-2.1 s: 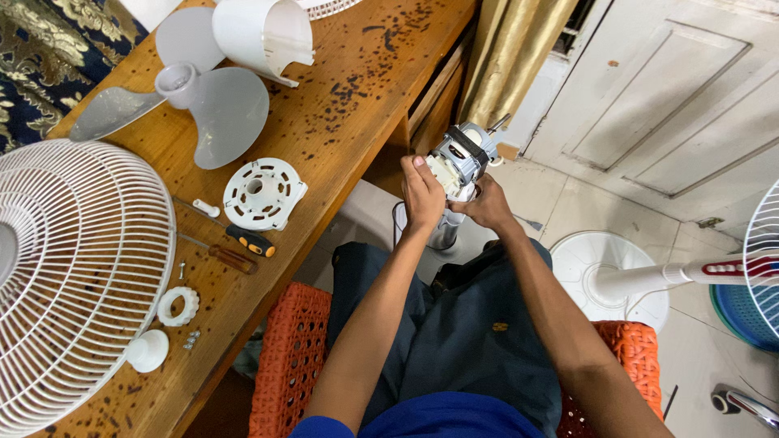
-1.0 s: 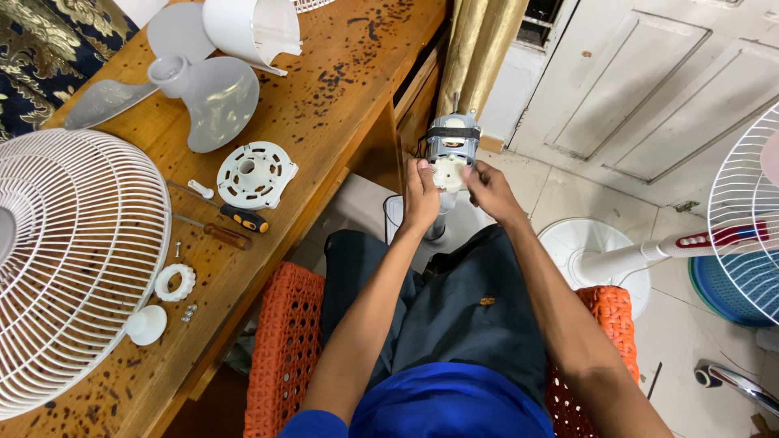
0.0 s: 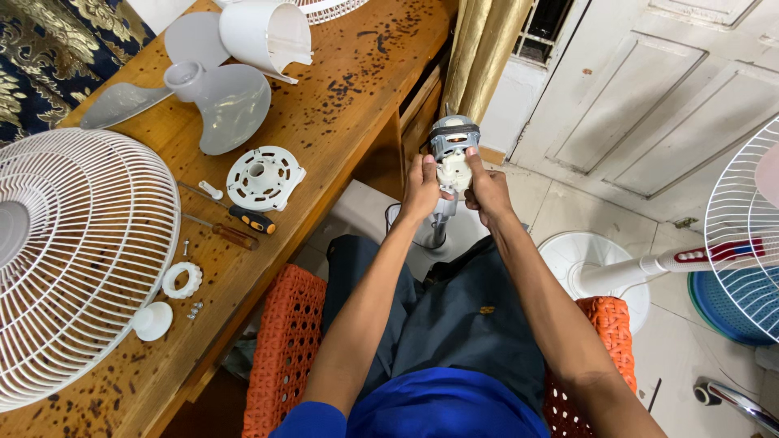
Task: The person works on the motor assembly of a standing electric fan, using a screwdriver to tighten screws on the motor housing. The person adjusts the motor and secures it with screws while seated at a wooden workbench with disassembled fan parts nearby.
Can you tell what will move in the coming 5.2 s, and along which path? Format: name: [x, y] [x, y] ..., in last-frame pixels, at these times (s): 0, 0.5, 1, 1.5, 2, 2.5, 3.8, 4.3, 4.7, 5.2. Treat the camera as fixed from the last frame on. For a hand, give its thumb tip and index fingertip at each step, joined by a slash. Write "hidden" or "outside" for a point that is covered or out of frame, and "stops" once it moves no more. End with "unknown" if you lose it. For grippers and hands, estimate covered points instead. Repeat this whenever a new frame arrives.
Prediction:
left hand: [430, 154]/[439, 163] [426, 148]/[431, 146] [432, 131]/[440, 124] [428, 134]/[439, 124] [432, 115]/[432, 122] [433, 105]/[434, 115] [433, 110]/[439, 121] [420, 129]/[420, 127] [423, 137]/[424, 137] [421, 152]/[428, 158]
right hand: [473, 147]/[470, 180] [457, 188]/[484, 163] [455, 189]/[482, 151] [473, 157]/[472, 139] [471, 149]/[463, 160] [470, 143]/[475, 153] [470, 148]/[473, 149] [453, 156]/[476, 139] [454, 153]/[477, 144] [478, 134]/[490, 128]

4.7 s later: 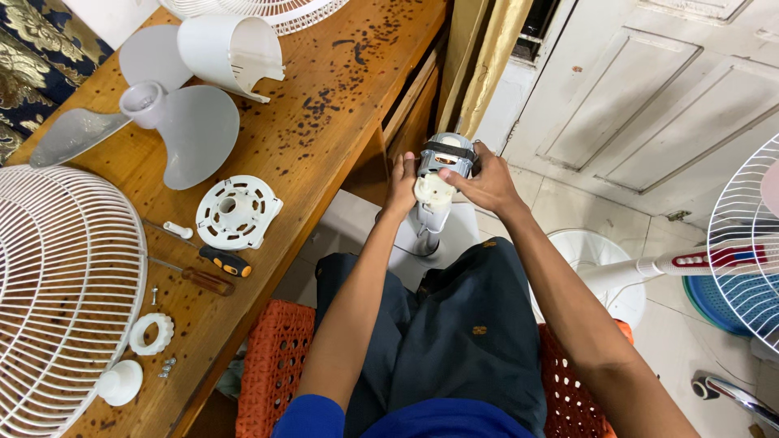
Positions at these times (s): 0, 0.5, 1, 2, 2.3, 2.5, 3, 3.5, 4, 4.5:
silver fan motor with white gearbox: [444, 162] [457, 172] [458, 154] [454, 153] [455, 150] [454, 150] [453, 144] [450, 144] [445, 147] [439, 153]
left hand: [410, 154]/[412, 151] [409, 169]/[416, 174] [422, 181]/[433, 185] [429, 202]/[432, 195] [424, 192]/[430, 195] [413, 161]/[420, 152] [413, 161]/[427, 160] [405, 165]/[418, 166] [412, 146]/[422, 138] [407, 175]/[416, 163]
right hand: [443, 175]/[467, 163] [468, 156]/[481, 147] [436, 150]/[470, 152] [445, 164]/[447, 122] [454, 164]/[444, 130] [456, 166]/[452, 130] [456, 159]/[469, 123] [463, 162]/[476, 133] [468, 168]/[474, 147] [472, 146]/[475, 150]

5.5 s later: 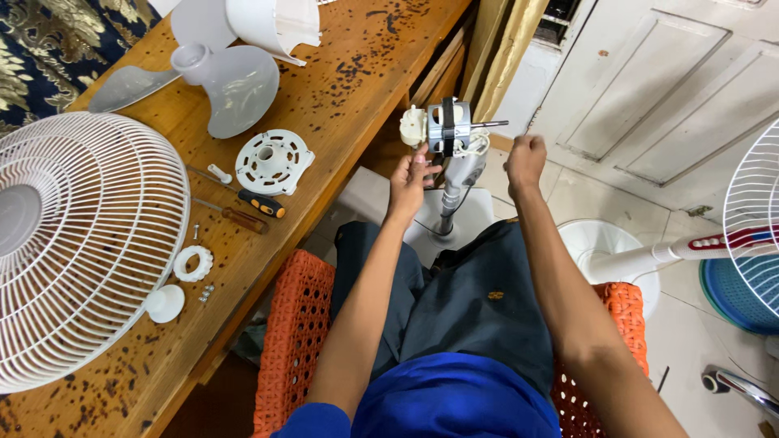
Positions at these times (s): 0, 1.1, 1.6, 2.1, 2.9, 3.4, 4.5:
left hand: [420, 155]/[430, 156] [432, 159]/[433, 153] [433, 154]/[433, 148] [432, 156]/[432, 151] [417, 151]/[416, 146] [415, 129]/[415, 129] [432, 157]/[429, 157]
right hand: [522, 138]/[517, 142] [466, 157]/[458, 156] [460, 154]/[454, 150] [457, 156]/[452, 150] [460, 150]/[453, 153] [470, 152]/[460, 150] [481, 139]/[473, 146]

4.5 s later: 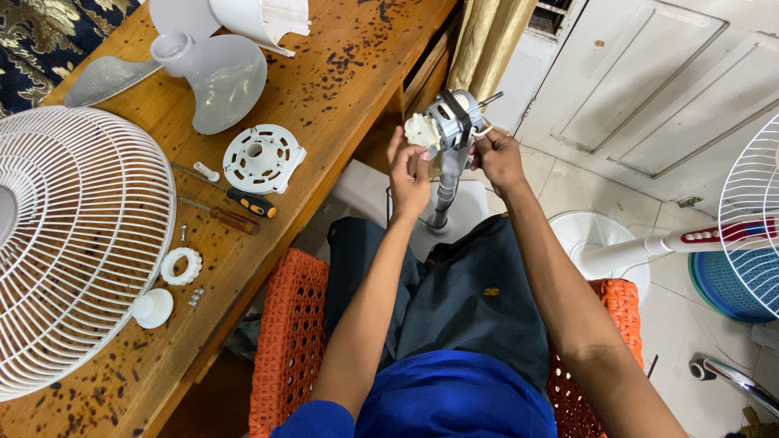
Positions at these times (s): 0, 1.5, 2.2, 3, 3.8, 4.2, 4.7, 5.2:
left hand: [426, 154]/[423, 153] [437, 155]/[434, 155] [453, 146]/[450, 147] [448, 166]/[446, 149] stops
right hand: [476, 134]/[468, 142] [465, 143]/[459, 150] [472, 150]/[472, 150] [469, 150]/[465, 143] [471, 146]/[463, 144] stops

